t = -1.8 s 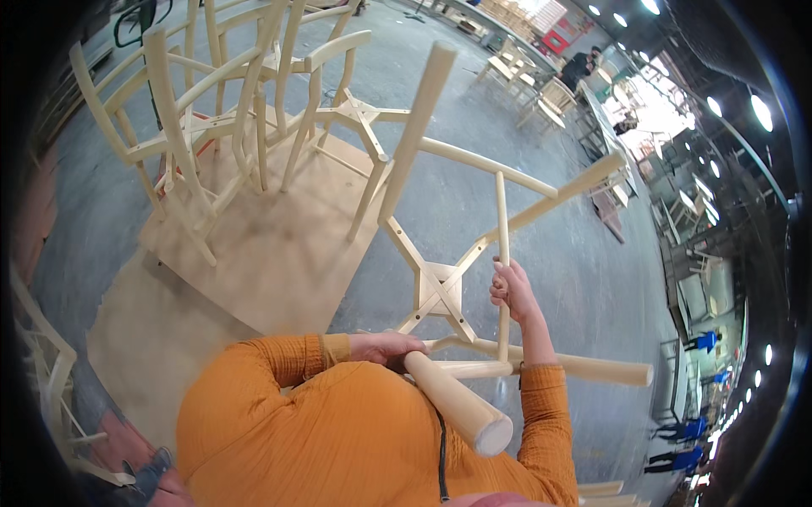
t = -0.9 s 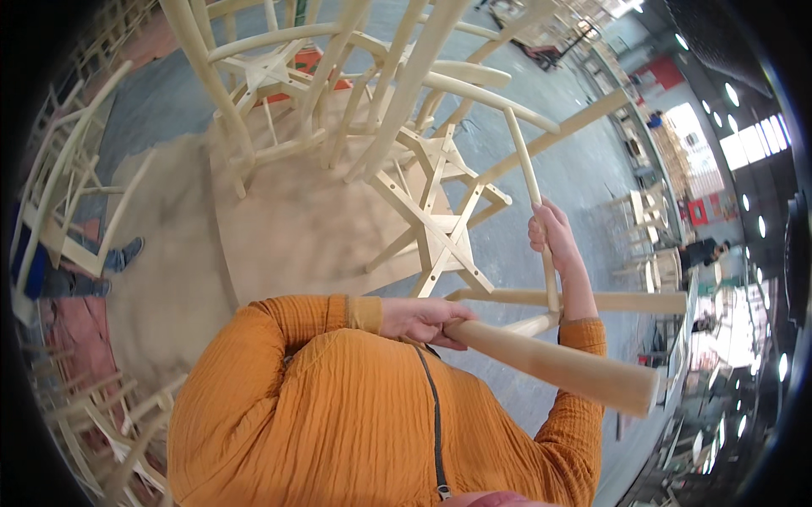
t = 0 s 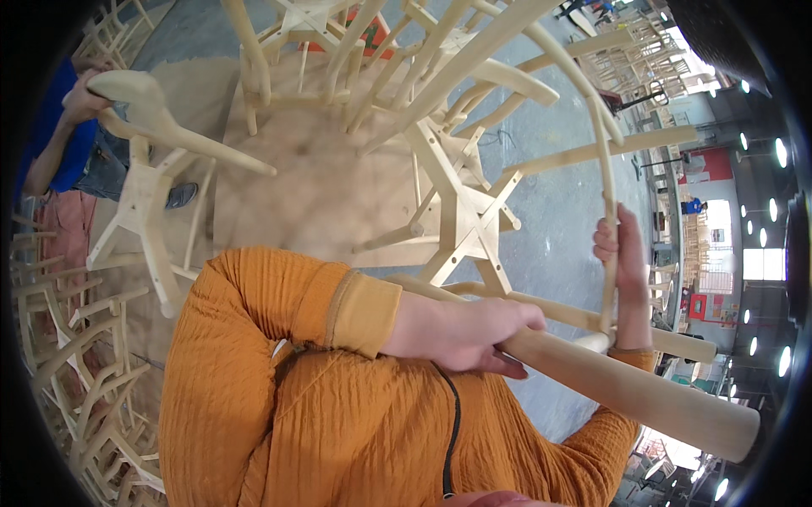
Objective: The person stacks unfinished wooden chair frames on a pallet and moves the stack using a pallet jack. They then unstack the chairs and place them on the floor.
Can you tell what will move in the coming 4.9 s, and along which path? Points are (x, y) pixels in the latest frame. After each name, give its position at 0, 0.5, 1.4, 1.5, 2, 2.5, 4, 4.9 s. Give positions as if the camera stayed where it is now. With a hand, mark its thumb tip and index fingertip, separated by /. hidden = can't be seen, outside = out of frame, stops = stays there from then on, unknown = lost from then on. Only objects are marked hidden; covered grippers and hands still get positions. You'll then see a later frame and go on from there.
unfinished wooden chair frame: (472, 222) (439, 260) (472, 245) (475, 248) (478, 248) (483, 248) (477, 244) (486, 259)
left hand: (546, 322)/(534, 335) (457, 346)/(450, 350) (273, 281)/(278, 278) (320, 298)/(327, 295) (479, 332)/(473, 335) (456, 318)/(454, 328) (449, 295)/(450, 301) (351, 258)/(356, 258)
right hand: (621, 206)/(606, 205) (575, 221)/(565, 223) (579, 257)/(574, 240) (574, 253)/(568, 237) (575, 260)/(576, 242) (556, 318)/(570, 299) (574, 301)/(587, 277) (576, 340)/(579, 330)

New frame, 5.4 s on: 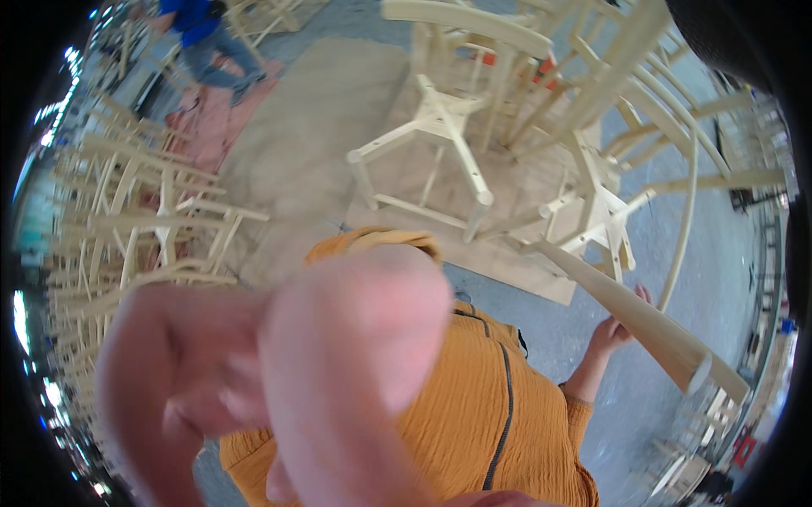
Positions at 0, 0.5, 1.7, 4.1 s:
unfinished wooden chair frame: (605, 215) (588, 233) (605, 242) (630, 265)
right hand: (624, 301)/(639, 288) (612, 268)/(637, 261) (610, 254)/(640, 255) (599, 265)/(626, 266)

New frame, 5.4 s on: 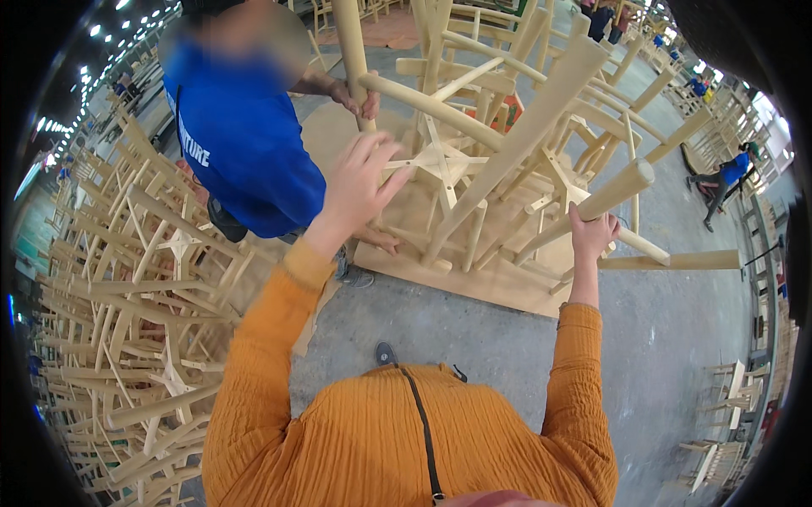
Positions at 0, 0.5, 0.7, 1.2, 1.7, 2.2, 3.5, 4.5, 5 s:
unfinished wooden chair frame: (574, 203) (576, 199) (573, 196) (568, 190) (572, 187) (568, 183) (558, 182) (560, 199) (566, 205)
unfinished wooden chair frame: (443, 162) (447, 168) (442, 166) (440, 164) (442, 168) (432, 147) (422, 147) (423, 159) (424, 159)
left hand: (406, 169)/(397, 148) (445, 153)/(442, 129) (432, 175)/(434, 152) (440, 141)/(433, 137) (446, 115)/(449, 127) (438, 97)/(442, 104) (444, 90)/(428, 82) (414, 118)/(407, 100) (423, 118)/(417, 97)
right hand: (572, 205)/(593, 202) (571, 207)/(590, 206) (574, 208)/(593, 207) (578, 214)/(594, 215) (574, 215)/(590, 214) (580, 221)/(594, 214) (572, 213)/(585, 210) (604, 209)/(611, 208) (625, 178)/(628, 176)

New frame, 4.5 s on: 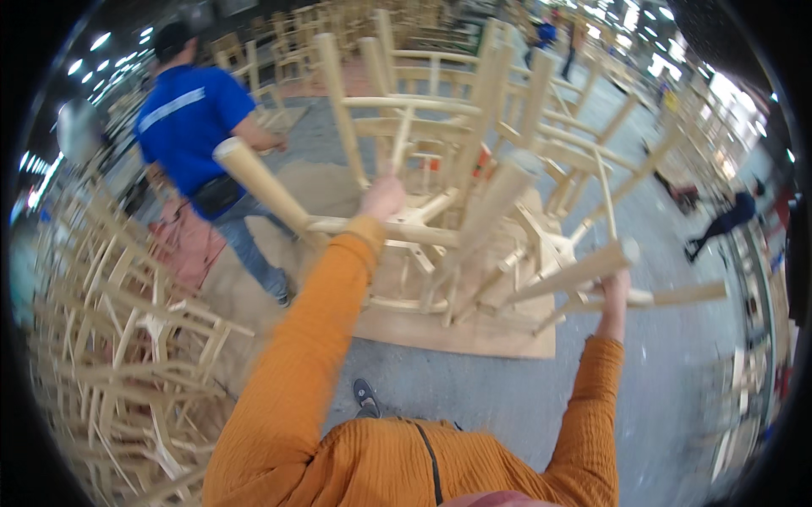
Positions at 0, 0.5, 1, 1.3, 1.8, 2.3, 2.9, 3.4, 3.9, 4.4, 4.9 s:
unfinished wooden chair frame: (409, 228) (411, 230) (413, 230) (409, 228) (399, 227) (401, 222) (398, 222) (397, 221) (397, 222) (395, 220) (392, 215)
left hand: (397, 184)/(388, 163) (405, 186)/(398, 160) (418, 179)/(410, 156) (418, 183)/(409, 157) (429, 182)/(416, 153) stops
right hand: (600, 256)/(607, 253) (620, 221)/(622, 217) (628, 241)/(632, 219) (630, 244)/(632, 221) stops

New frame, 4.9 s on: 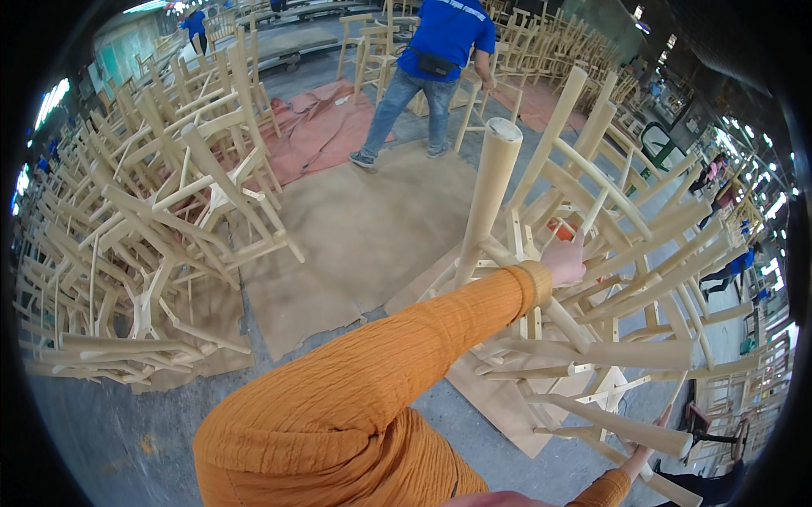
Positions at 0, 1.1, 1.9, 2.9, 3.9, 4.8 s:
unfinished wooden chair frame: (527, 270) (525, 269) (525, 270) (526, 268) (550, 285) (562, 270)

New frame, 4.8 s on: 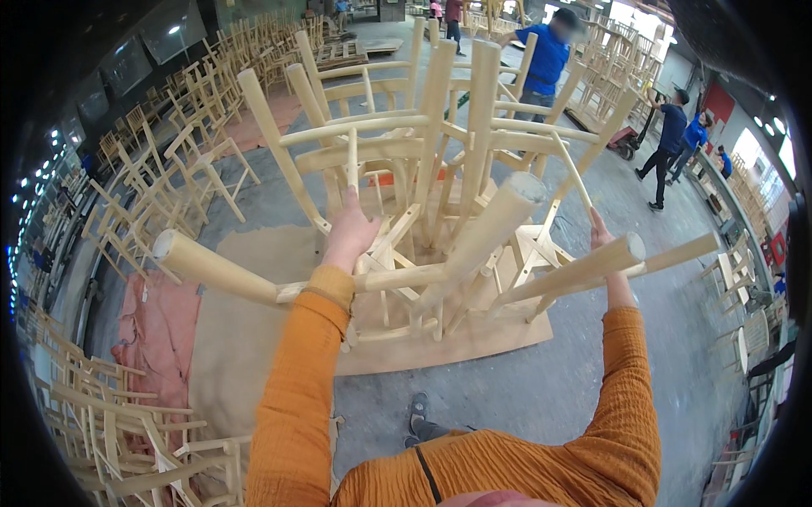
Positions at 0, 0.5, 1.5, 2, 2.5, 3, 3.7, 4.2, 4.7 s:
unfinished wooden chair frame: (533, 245) (531, 248) (517, 235) (509, 211) (483, 188) (478, 184) (443, 155) (431, 149) (431, 145)
unfinished wooden chair frame: (378, 251) (371, 226) (386, 165) (403, 135) (425, 123) (451, 123) (468, 135) (467, 129) (473, 127)
left hand: (376, 219)/(348, 186) (366, 193)/(351, 168) (392, 134)/(395, 120) (408, 109)/(414, 101) (437, 100)/(443, 95) (464, 101)/(468, 103) (471, 110)/(478, 107) (472, 113)/(481, 111) (481, 107)/(487, 108)
right hand: (593, 227)/(593, 204) (593, 238)/(596, 214) (582, 230)/(590, 207) (556, 219)/(571, 202) (506, 195)/(526, 185) (491, 186)/(510, 184) (433, 159)/(448, 156) (415, 149)/(424, 146) (423, 142)/(432, 140)

